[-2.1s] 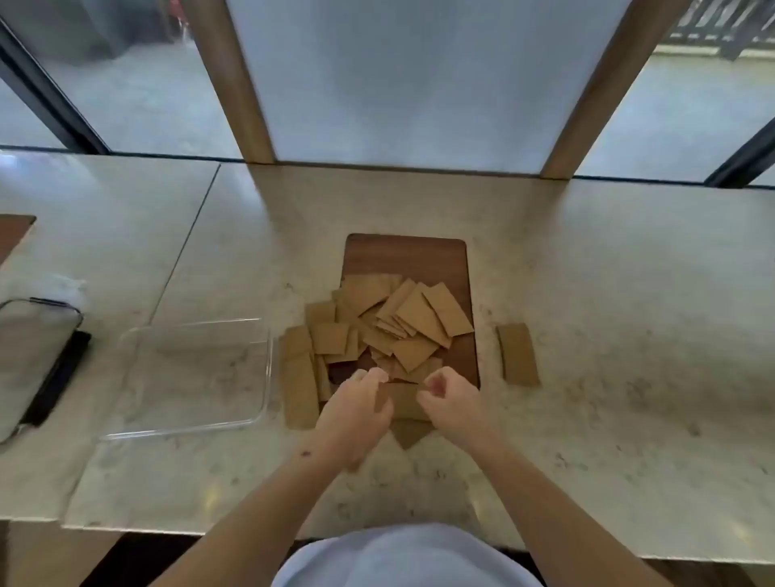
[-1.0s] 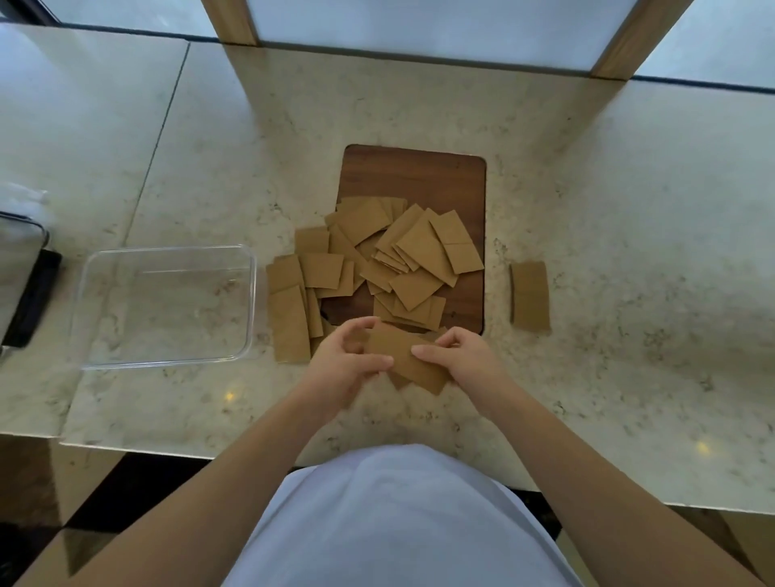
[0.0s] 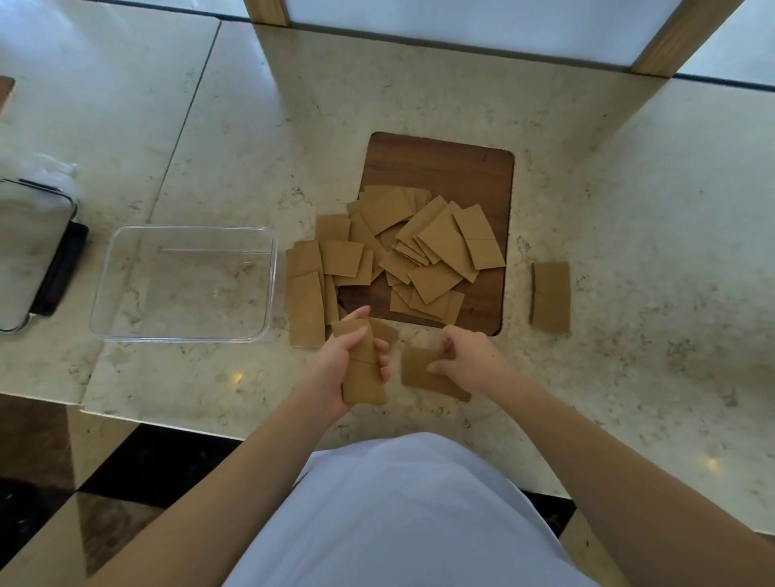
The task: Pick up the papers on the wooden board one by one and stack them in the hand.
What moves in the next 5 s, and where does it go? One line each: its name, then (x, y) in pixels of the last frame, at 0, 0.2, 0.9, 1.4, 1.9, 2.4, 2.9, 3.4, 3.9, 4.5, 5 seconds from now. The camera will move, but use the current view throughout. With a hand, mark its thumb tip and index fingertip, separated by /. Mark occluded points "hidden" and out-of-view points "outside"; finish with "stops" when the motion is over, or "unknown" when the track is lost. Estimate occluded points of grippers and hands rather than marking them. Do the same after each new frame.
stack of brown paper sleeves: (361, 363) (366, 361) (393, 305) (407, 285) (415, 280) (399, 277) (406, 300) (402, 272) (391, 284) (413, 291) (393, 303)
brown paper sleeve: (434, 373) (422, 344) hidden hidden hidden hidden hidden hidden hidden hidden hidden
brown paper sleeve: (480, 236) (480, 236) (475, 231) (469, 219) (435, 266) hidden hidden hidden hidden hidden hidden
brown paper sleeve: (448, 242) (448, 242) (448, 242) (448, 242) (448, 242) (450, 240) (432, 278) hidden hidden hidden hidden
brown paper sleeve: hidden hidden hidden hidden hidden hidden (446, 223) (442, 223) (439, 236) (446, 247) (424, 263)
left hand: (368, 331)/(375, 314) (366, 323)/(376, 315) (394, 273)/(401, 257) (407, 245)/(414, 243) (431, 236)/(434, 231) (396, 238)/(406, 239) (403, 241)/(422, 261) (408, 259)/(396, 224) (396, 251)/(397, 243) (408, 218)/(427, 238) (404, 253)/(414, 255)
right hand: (427, 366)/(440, 353) (426, 329)/(434, 313) (467, 250)/(490, 240) (451, 235)/(483, 230) (447, 246)/(442, 265) (445, 258)/(469, 237) (443, 263)/(435, 276) (426, 224)/(447, 228) (426, 251)/(442, 217) (462, 237)/(460, 241) (451, 256)/(460, 262)

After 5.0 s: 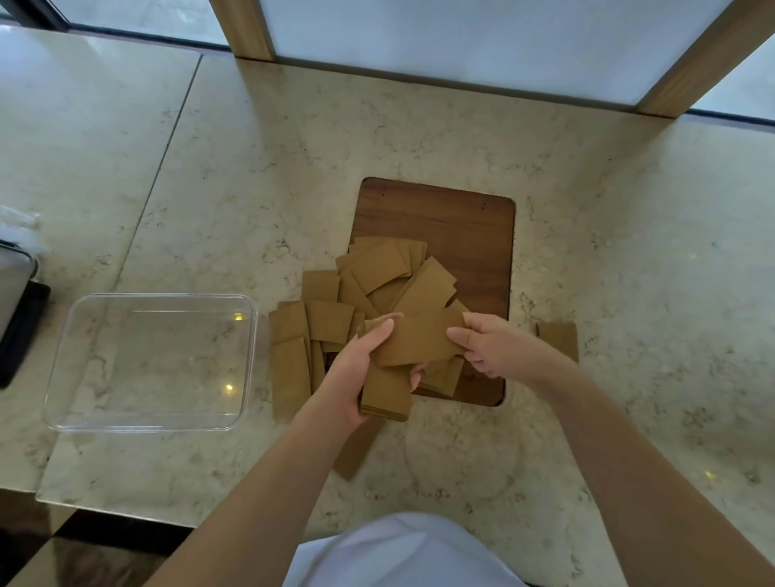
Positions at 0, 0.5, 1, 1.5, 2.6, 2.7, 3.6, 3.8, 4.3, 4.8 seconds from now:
stack of brown paper sleeves: (386, 382) (378, 396) (390, 366) (375, 365) (401, 382) (411, 391) (377, 366) (379, 360) (385, 361) (374, 361)
brown paper sleeve: (426, 288) (426, 288) (424, 289) (432, 305) (434, 387) (426, 396) hidden hidden hidden hidden
brown paper sleeve: hidden hidden hidden hidden (439, 303) (439, 303) (452, 286) (480, 314) hidden hidden
brown paper sleeve: hidden hidden hidden hidden hidden hidden (421, 298) (421, 298) (421, 293) (436, 265)
left hand: (398, 326)/(409, 324) (415, 362)/(436, 350) (397, 315)/(432, 338) (392, 342)/(393, 314) (406, 319)/(416, 327) (427, 318)/(445, 326) (380, 327)/(390, 317) (390, 320)/(389, 310) (383, 310)/(395, 311) (370, 308)/(384, 313)
right hand: (450, 330)/(460, 340) (426, 325)/(433, 328) (405, 319)/(442, 260) (405, 335)/(452, 269) (450, 349)/(452, 332) (422, 330)/(435, 333) (473, 289)/(461, 274) (469, 313)/(474, 296) (411, 297)/(444, 267) (446, 265)/(445, 265)

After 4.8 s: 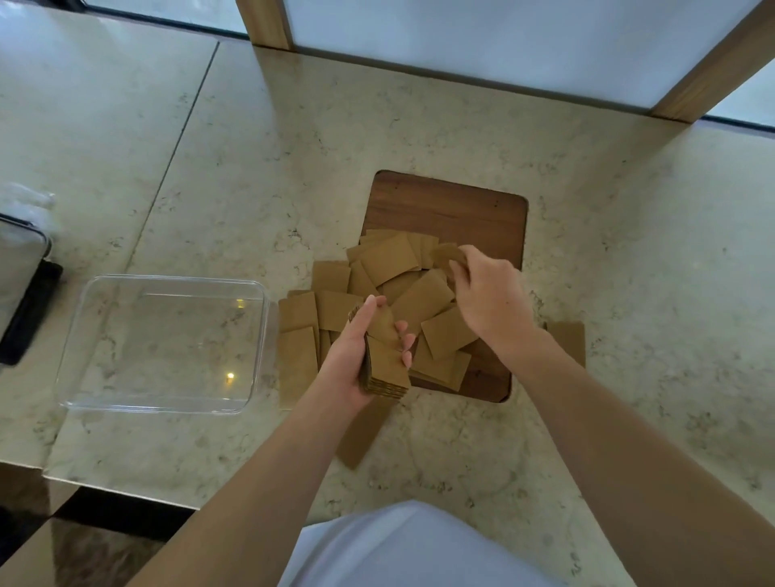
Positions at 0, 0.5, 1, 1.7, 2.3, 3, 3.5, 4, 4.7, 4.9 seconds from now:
stack of brown paper sleeves: (384, 352) (393, 362) (391, 370) (389, 373) (407, 384) (366, 381) (386, 382) (400, 382) (386, 379) (383, 383)
brown paper sleeve: (449, 259) (446, 359) hidden hidden hidden hidden hidden hidden hidden hidden
brown paper sleeve: (448, 330) (448, 330) (456, 326) (473, 319) (410, 377) hidden hidden hidden hidden hidden
brown paper sleeve: (421, 301) (421, 301) (421, 301) (421, 301) (421, 301) (409, 305) (455, 297) (444, 339) hidden hidden
brown paper sleeve: hidden hidden hidden hidden hidden hidden (442, 372) (442, 372) (435, 340) (435, 336)
left hand: (382, 300)/(395, 305) (396, 309)/(404, 311) (402, 328)/(397, 323) (392, 332)/(398, 317) (428, 370)/(425, 332) (376, 340)/(377, 333) (398, 343)/(396, 334) (384, 327)/(402, 325) (356, 319)/(384, 332) (378, 335)/(389, 333)
right hand: (459, 259)/(458, 259) (465, 336)/(474, 314) (435, 329)/(490, 288) (476, 314)/(469, 319) (426, 356)/(432, 385) (390, 333)/(416, 278) (466, 290)/(459, 292) (467, 339)/(472, 327) (417, 355)/(460, 344) (419, 355)/(458, 343)

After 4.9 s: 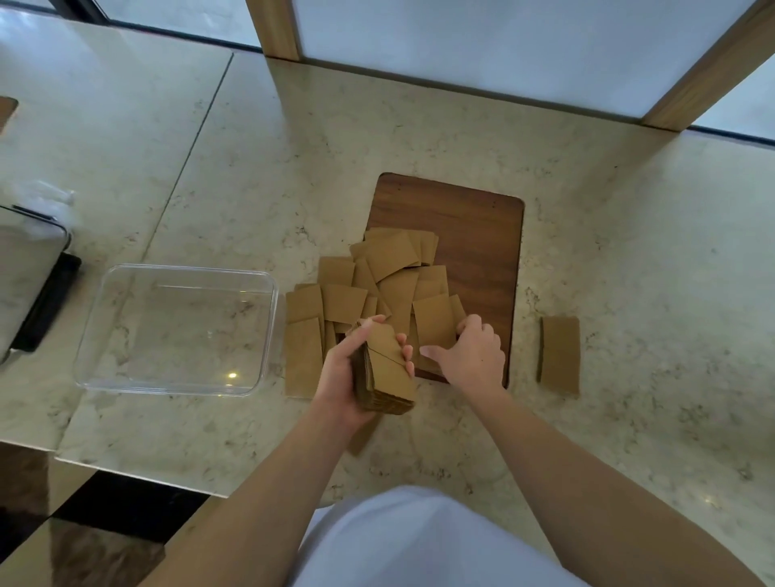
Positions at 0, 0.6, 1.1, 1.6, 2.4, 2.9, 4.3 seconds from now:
stack of brown paper sleeves: (385, 368) (393, 385) (404, 396) (377, 371) (367, 376) (375, 390) (382, 392)
brown paper sleeve: (435, 324) (441, 350) (431, 371) hidden hidden hidden hidden
brown paper sleeve: (431, 283) (431, 283) (431, 283) (425, 297) (417, 317) (418, 335) (442, 327)
left hand: (381, 321)/(391, 322) (393, 334)/(401, 332) (405, 324)/(437, 341) (397, 365)/(394, 317) (377, 332)/(378, 329) (388, 348)/(386, 333) (400, 348)/(397, 348)
right hand: (420, 346)/(457, 335) (442, 350)/(439, 353) (448, 355)/(425, 348) (426, 296)/(429, 283) (430, 297)/(444, 290) (431, 354)/(420, 309) (441, 336)/(452, 322)

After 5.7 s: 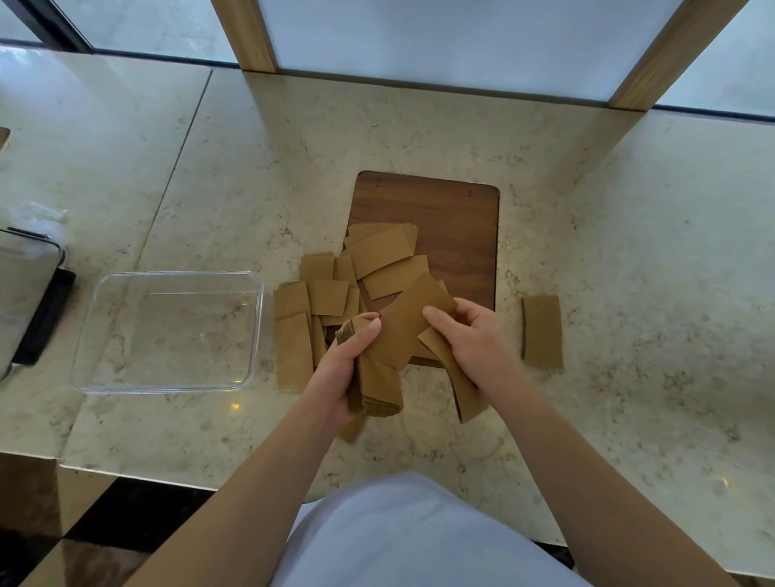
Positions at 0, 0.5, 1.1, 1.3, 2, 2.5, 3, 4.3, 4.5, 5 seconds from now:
stack of brown paper sleeves: (377, 370) (370, 366) (360, 356) (360, 356) (381, 382) (357, 370) (375, 372) (325, 450) (311, 457) (279, 469)
brown paper sleeve: (416, 305) (416, 305) (416, 305) (416, 305) (416, 305) (411, 315) (382, 334) hidden hidden hidden
brown paper sleeve: (408, 321) (408, 331) (371, 338) hidden hidden hidden hidden hidden hidden hidden
brown paper sleeve: (455, 375) (464, 370) (459, 415) (452, 405) (383, 378) hidden hidden hidden hidden hidden
brown paper sleeve: hidden hidden (417, 340) (417, 340) (417, 340) (417, 340) hidden (313, 453) hidden hidden
brown paper sleeve: hidden hidden hidden hidden hidden hidden hidden (362, 382) (362, 382) (350, 395)
left hand: (385, 327)/(387, 322) (383, 324)/(384, 312) (372, 328)/(364, 291) (364, 307)/(365, 309) (389, 336)/(399, 321) (331, 311)/(362, 323) (365, 327)/(372, 321) (339, 414)/(343, 383) (314, 435)/(321, 396) (288, 449)/(311, 416)
right hand: (426, 307)/(420, 307) (445, 313)/(438, 329) (392, 371)/(397, 388) (423, 331)/(413, 372) (388, 329)/(381, 323) (414, 335)/(420, 293) (388, 323)/(396, 316) (334, 420)/(352, 444) (338, 399)/(364, 404) (337, 408)/(351, 385)

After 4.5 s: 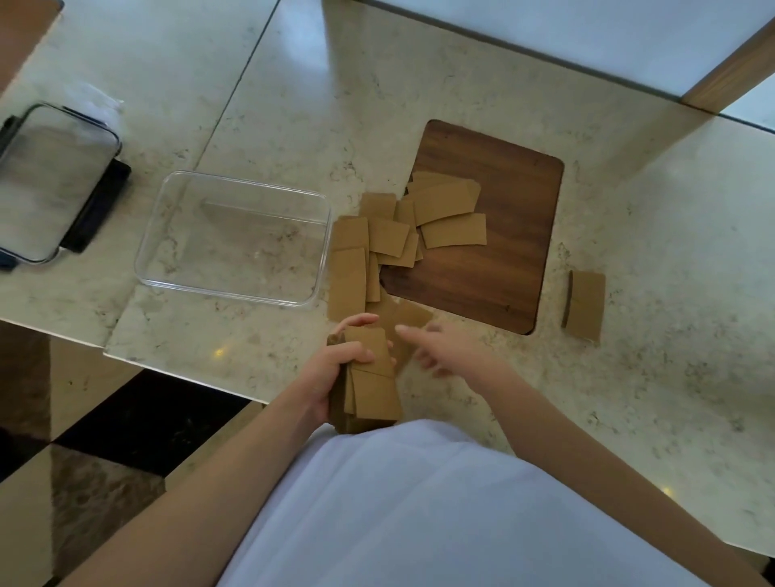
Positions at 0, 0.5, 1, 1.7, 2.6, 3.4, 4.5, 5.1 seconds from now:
stack of brown paper sleeves: (367, 379) (342, 383) (351, 367) (349, 341) (375, 365) (337, 356) (368, 340) (354, 333)
brown paper sleeve: (409, 324) (400, 333) (429, 314) (374, 318) hidden hidden hidden hidden
brown paper sleeve: (348, 284) (348, 284) (348, 284) (348, 284) (348, 284) (348, 284) (383, 308) hidden
left hand: (374, 358)/(380, 326) (360, 362)/(372, 342) (362, 337)/(377, 317) (359, 314)/(361, 283) (391, 316)/(412, 318) (350, 334)/(356, 303) (374, 295)/(384, 289) (356, 302)/(368, 294)
right hand: (395, 331)/(411, 344) (385, 343)/(399, 325) (428, 313)/(433, 313) (380, 329)/(388, 315) (429, 347)/(420, 343) (369, 257)/(382, 251) (383, 326)/(371, 298) (367, 244)/(378, 221)

